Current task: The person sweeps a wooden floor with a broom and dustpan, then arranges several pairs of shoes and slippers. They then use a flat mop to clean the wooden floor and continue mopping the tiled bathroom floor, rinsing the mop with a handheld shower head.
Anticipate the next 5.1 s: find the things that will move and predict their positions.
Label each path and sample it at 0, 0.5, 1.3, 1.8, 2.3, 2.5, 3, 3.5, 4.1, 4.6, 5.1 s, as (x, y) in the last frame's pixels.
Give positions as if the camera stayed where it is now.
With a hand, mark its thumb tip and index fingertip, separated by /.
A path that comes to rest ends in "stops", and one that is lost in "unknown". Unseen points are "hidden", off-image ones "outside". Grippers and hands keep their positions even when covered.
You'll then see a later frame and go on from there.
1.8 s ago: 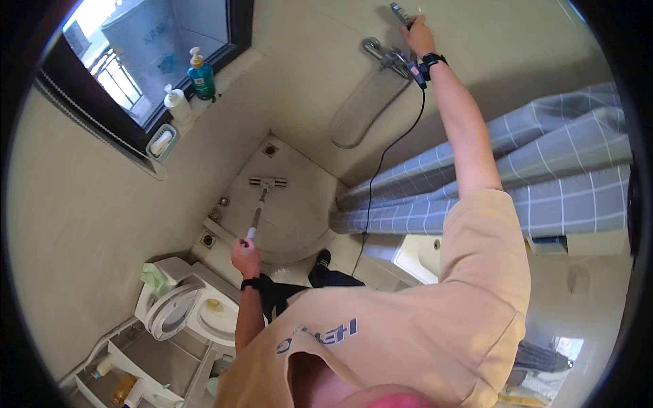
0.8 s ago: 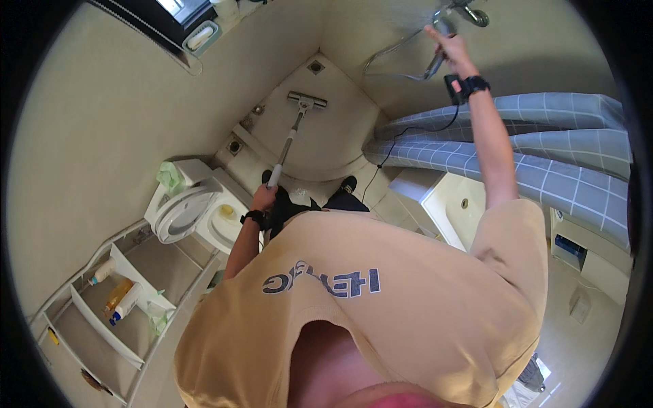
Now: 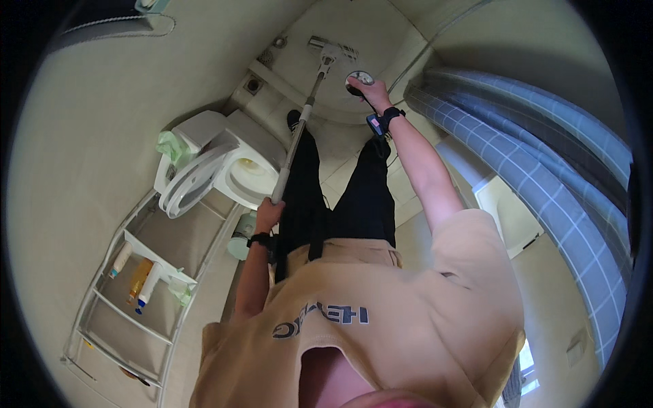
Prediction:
flat mop with metal pole: (305, 114) (303, 124) (302, 125) (302, 126) (302, 125) (299, 125) (291, 134) (257, 151) (271, 138) (273, 139) (292, 130)
chrome handheld shower head: (361, 84) (336, 80) (341, 82) (359, 89) (366, 91) (365, 94) (381, 98) (404, 81) (469, 36) (461, 52) (422, 43)
left hand: (281, 202)/(274, 206) (285, 215)/(279, 222) (282, 216)/(276, 222) (281, 217)/(276, 223) (281, 216)/(274, 222) (281, 199)/(275, 206) (276, 193)/(267, 199) (241, 246)/(237, 250) (249, 237)/(241, 240) (250, 238)/(244, 241) (271, 236)/(267, 235)
right hand: (350, 79)/(355, 86) (320, 83)/(341, 86) (322, 93)/(342, 84) (343, 99)/(359, 91) (349, 103)/(366, 94) (350, 104)/(366, 95) (363, 102)/(376, 101) (383, 77)/(392, 78) (463, 18)/(458, 34) (443, 46)/(450, 50) (394, 51)/(414, 41)

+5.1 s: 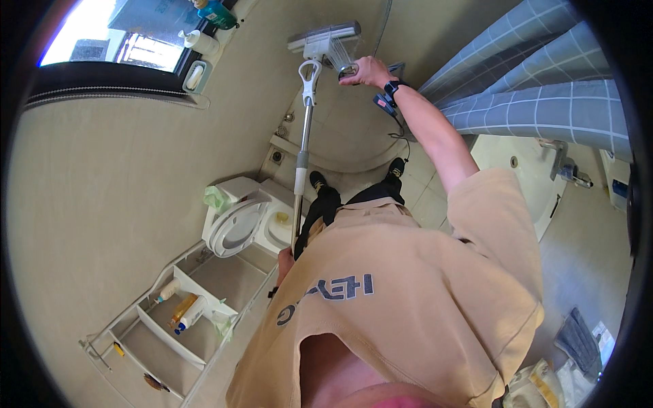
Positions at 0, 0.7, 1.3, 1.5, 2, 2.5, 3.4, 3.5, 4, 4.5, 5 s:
flat mop with metal pole: (302, 163) (309, 171) (320, 162) (321, 154) (303, 155) (316, 202) (333, 248) (335, 249) (338, 248) (331, 242) (332, 240)
chrome handheld shower head: (359, 71) (364, 152) (367, 159) (359, 145) (389, 145) (408, 142) (348, 172) (340, 170) (314, 157) (311, 151) (312, 145)
left hand: (299, 250)/(296, 253) (293, 217)/(283, 222) (301, 203)/(297, 203) (303, 196)/(298, 197) (290, 194)/(284, 195) (327, 244)/(325, 248) (346, 290)/(343, 290) (348, 290)/(345, 292) (352, 292)/(348, 299) (348, 280)/(341, 288) (350, 280)/(344, 288)
right hand: (342, 84)/(357, 74) (362, 167)/(365, 155) (365, 171)/(367, 161) (356, 158)/(361, 149) (387, 155)/(387, 146) (407, 154)/(408, 144) (351, 182)/(349, 174) (342, 179)/(340, 171) (315, 168)/(314, 157) (313, 162)/(313, 152) (313, 156)/(313, 146)

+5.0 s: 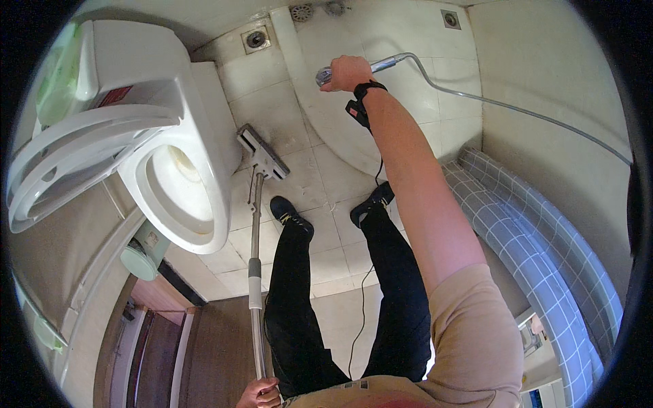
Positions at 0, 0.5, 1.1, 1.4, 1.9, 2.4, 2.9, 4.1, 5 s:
flat mop with metal pole: (255, 272) (260, 270) (267, 268) (267, 266) (270, 264) (273, 265) (268, 264) (293, 241) (294, 250)
chrome handheld shower head: (342, 73) (361, 75) (380, 67) (400, 65) (452, 66) (503, 99) (508, 136) (478, 169) (429, 178)
left hand: (271, 377)/(260, 391) (276, 376)/(266, 391) (286, 375)/(275, 393) (284, 374)/(274, 392) (288, 374)/(277, 389) (287, 372)/(276, 388) (275, 373)/(272, 391) (307, 363)/(306, 381) (326, 374)/(330, 392)
right hand: (326, 90)/(339, 75) (345, 93)/(359, 78) (365, 86)/(374, 70) (385, 81)/(395, 67) (433, 72)/(447, 65) (485, 98)/(498, 99) (493, 134)/(505, 133) (466, 169)/(475, 170) (419, 185)/(427, 179)

